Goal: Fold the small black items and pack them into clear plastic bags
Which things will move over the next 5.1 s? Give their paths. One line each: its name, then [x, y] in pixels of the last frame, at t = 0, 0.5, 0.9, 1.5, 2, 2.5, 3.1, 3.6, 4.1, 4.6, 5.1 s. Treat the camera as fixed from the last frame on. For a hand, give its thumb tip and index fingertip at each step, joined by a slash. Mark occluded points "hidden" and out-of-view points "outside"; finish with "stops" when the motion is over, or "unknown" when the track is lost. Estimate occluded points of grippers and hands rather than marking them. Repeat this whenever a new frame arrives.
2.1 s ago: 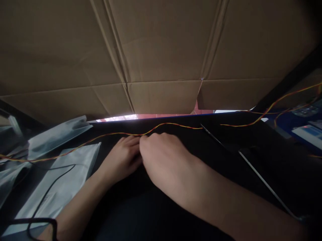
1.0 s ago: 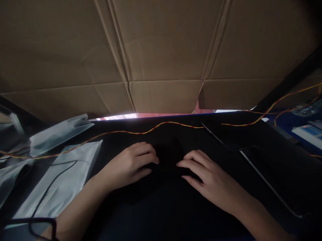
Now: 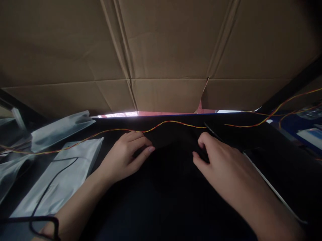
small black fabric item: [172, 164] [172, 164] [177, 166] [177, 166] [177, 166] [176, 173] [175, 155] [168, 176] [164, 181] [159, 183] [156, 181]
clear plastic zip bag with barcode: [60, 181] [60, 181] [60, 181] [124, 163] [158, 160] [135, 161] [149, 171] [157, 166] [153, 169] [154, 174] [146, 180]
left hand: [152, 147]/[151, 151] [169, 180]/[172, 150] [154, 158]/[158, 142] [128, 156]/[132, 153] [153, 147]/[150, 159] [132, 136]/[125, 154] [155, 145]/[151, 158] [166, 154]/[159, 168] [171, 156]/[173, 148] [170, 153]/[177, 142] [155, 209]/[167, 148]
right hand: [195, 155]/[199, 156] [186, 135]/[177, 139] [184, 133]/[177, 134] [182, 144]/[174, 140] [173, 156]/[172, 159] [175, 203]/[159, 168] [179, 159]/[168, 148] [167, 186]/[159, 172] [161, 202]/[154, 174] [153, 207]/[149, 190] [163, 206]/[156, 196]

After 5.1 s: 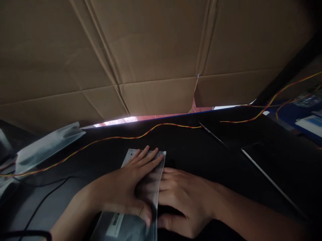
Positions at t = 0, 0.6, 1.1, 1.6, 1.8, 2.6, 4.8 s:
small black fabric item: [146, 197] [151, 202] [152, 206] [151, 187] [151, 183] [145, 211] hidden
clear plastic zip bag with barcode: [135, 197] [146, 200] [155, 201] [150, 191] [150, 191] [147, 211] [58, 197]
left hand: [148, 229]/[160, 155] [158, 172]/[165, 147] outside/[174, 162] [141, 229]/[159, 153] [155, 202]/[160, 152] [160, 159]/[158, 170] [158, 186]/[167, 168]
right hand: [155, 226]/[148, 214] [149, 198]/[136, 186] [146, 233]/[136, 209] [173, 158]/[167, 164] [171, 164]/[173, 159] [162, 162]/[165, 170] [170, 157]/[176, 165]

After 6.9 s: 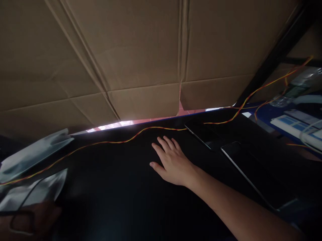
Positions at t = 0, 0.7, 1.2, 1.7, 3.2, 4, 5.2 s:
small black fabric item: hidden [132, 199] [118, 193] [131, 169] [142, 182] [146, 182] hidden
clear plastic zip bag with barcode: hidden [126, 205] [113, 198] [127, 174] [137, 185] [143, 189] hidden
right hand: [150, 163]/[153, 144] [155, 162]/[148, 156] [122, 227]/[125, 222] [135, 187]/[139, 190] [161, 145]/[157, 140] [150, 166]/[155, 153] [158, 159]/[153, 148]

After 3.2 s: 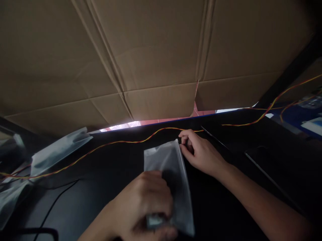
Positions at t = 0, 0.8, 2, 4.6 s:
small black fabric item: hidden hidden [167, 176] [171, 189]
clear plastic zip bag with barcode: hidden hidden [80, 201] [63, 197]
left hand: [174, 222]/[159, 225] [167, 179]/[168, 149] [135, 207]/[140, 208] [147, 181]/[135, 177]
right hand: [182, 146]/[178, 141] [172, 168]/[176, 154] [182, 161]/[176, 149] [205, 239]/[192, 231]

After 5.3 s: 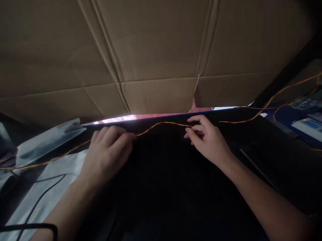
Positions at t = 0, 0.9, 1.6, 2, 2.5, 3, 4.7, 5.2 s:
small black fabric item: [161, 177] [166, 183] [163, 181] [163, 182] [164, 190] [165, 187] [161, 184] [159, 182]
left hand: [129, 140]/[133, 139] [157, 177]/[155, 167] [145, 153]/[144, 133] [134, 147]/[141, 138] [134, 168]/[138, 170] [135, 164]/[121, 172] [127, 185]/[118, 188] unknown
right hand: [186, 130]/[186, 123] [182, 150]/[174, 138] [182, 144]/[178, 141] [182, 149]/[176, 131] [186, 162]/[188, 158] [197, 162]/[197, 149] [212, 204]/[200, 187] [213, 181]/[211, 185]

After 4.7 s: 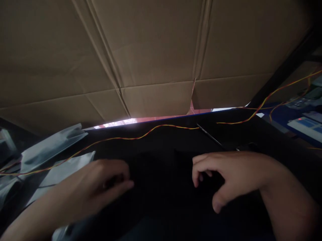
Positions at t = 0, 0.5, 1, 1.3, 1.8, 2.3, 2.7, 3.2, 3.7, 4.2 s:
small black fabric item: [161, 184] [159, 183] [168, 181] [170, 182] [170, 182] [151, 185] [164, 183] [169, 183] [162, 183] [158, 183]
right hand: [209, 203]/[198, 186] [211, 180]/[209, 185] [215, 165]/[215, 157] [212, 166]/[220, 169] [205, 165]/[210, 154] [176, 169]/[158, 161] [217, 152]/[215, 146] [211, 171]/[224, 167] [203, 178]/[185, 161] [191, 184]/[182, 172]

